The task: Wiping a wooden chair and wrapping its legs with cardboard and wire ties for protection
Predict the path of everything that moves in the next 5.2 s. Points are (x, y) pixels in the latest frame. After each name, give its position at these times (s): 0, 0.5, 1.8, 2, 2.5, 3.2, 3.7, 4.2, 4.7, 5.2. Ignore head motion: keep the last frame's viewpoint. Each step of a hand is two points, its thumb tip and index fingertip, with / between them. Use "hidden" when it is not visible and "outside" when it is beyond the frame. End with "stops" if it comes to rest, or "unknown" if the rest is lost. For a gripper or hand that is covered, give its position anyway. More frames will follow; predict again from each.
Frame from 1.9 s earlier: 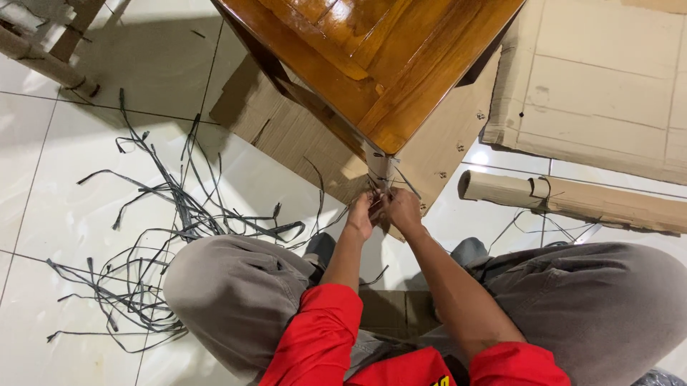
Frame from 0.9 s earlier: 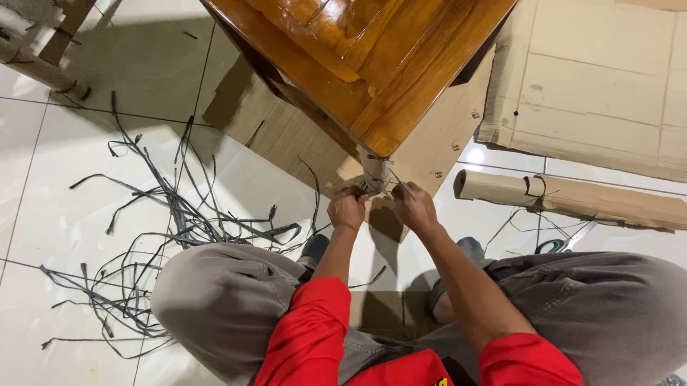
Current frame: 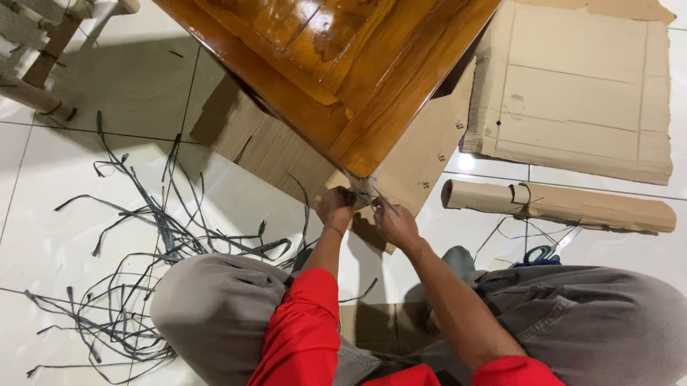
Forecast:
black wire tie: (365, 199) (367, 203) (357, 224) (357, 220) (360, 214) (362, 206) (363, 211) stops
left hand: (353, 195)/(346, 201) (352, 198)/(347, 202) (356, 214)/(358, 214) (348, 207)/(350, 208) (358, 205)/(358, 209) (358, 206)/(363, 215) (363, 203)/(364, 214) (359, 210)/(364, 206) (357, 210)/(360, 211) (360, 206)/(361, 215)
right hand: (379, 216)/(377, 207) (380, 216)/(374, 211) (367, 216)/(363, 210) (367, 215)/(365, 212) (365, 214)/(366, 212) (365, 208)/(371, 206) (367, 209)/(368, 206) stops

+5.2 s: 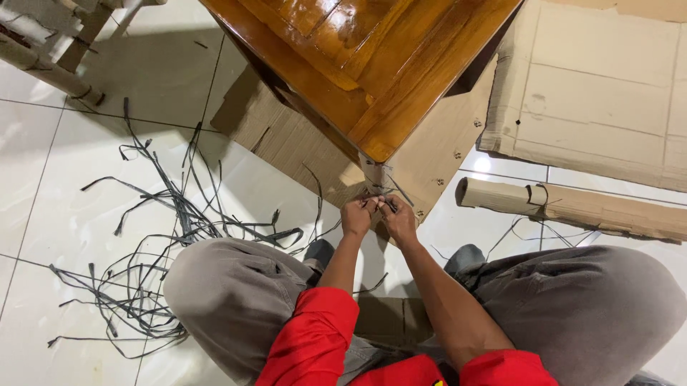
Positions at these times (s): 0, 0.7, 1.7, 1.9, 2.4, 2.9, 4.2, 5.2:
glossy wooden chair: (365, 60) (365, 60) (365, 60) (365, 60) (361, 45) (363, 36) (353, 16) (355, 25)
left hand: (374, 198)/(374, 207) (370, 193)/(368, 193) (346, 166)/(346, 166) (318, 133)/(317, 132) (231, 19)/(230, 23) (248, 18)/(258, 29) (299, 62)/(322, 76) (393, 134)/(405, 148)
right hand: (380, 201)/(379, 198) (392, 206)/(394, 205) (417, 190)/(420, 185) (429, 156)/(436, 146) (399, 124)/(457, 89) (403, 123)/(472, 79) (508, 56)/outside (536, 80)/(518, 77)

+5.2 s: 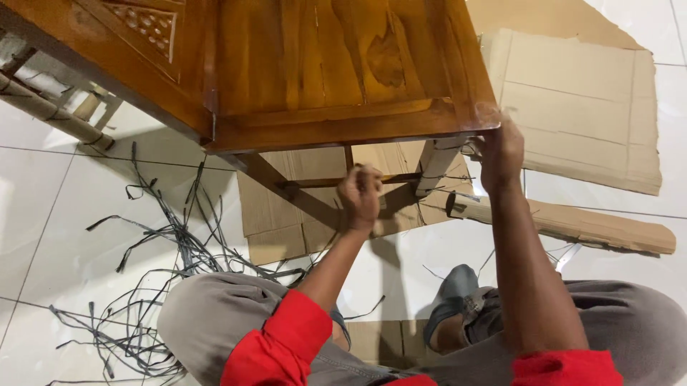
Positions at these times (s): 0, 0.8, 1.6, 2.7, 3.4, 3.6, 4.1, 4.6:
glossy wooden chair: (327, 66) (329, 81) stops
short beige cardboard sleeve: hidden hidden (535, 221) (532, 231) (534, 231) (558, 205) (484, 214) (427, 221)
brown folded cardboard sleeve: (603, 227) (603, 227) (603, 227) (610, 246) (610, 243) (611, 233) (586, 232) (586, 232)
long beige cardboard sleeve: (478, 209) (478, 209) (478, 209) (491, 232) (504, 236) stops
left hand: (368, 166)/(380, 178) (413, 246)/(409, 249) (416, 248)/(413, 252) (415, 248)/(414, 252) (419, 245)/(417, 249) (421, 242)/(419, 246) (431, 209)/(431, 206) (366, 223)/(370, 217)
right hand: (498, 115)/(483, 110) (483, 221)/(500, 213) (504, 249)/(524, 227) (517, 241)/(526, 229) (523, 225)/(528, 228) (546, 202)/(548, 194) (428, 238)/(429, 227) (471, 224)/(466, 226)

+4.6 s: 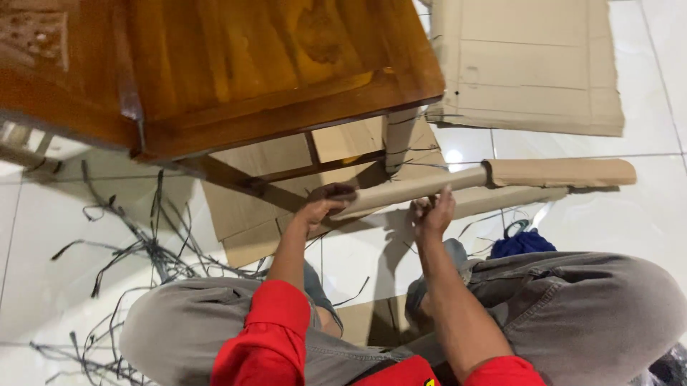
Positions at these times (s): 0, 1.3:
short beige cardboard sleeve: (406, 190) (314, 164)
left hand: (345, 203)/(349, 195) (290, 183)/(284, 153)
right hand: (449, 187)/(445, 189) (359, 144)/(362, 157)

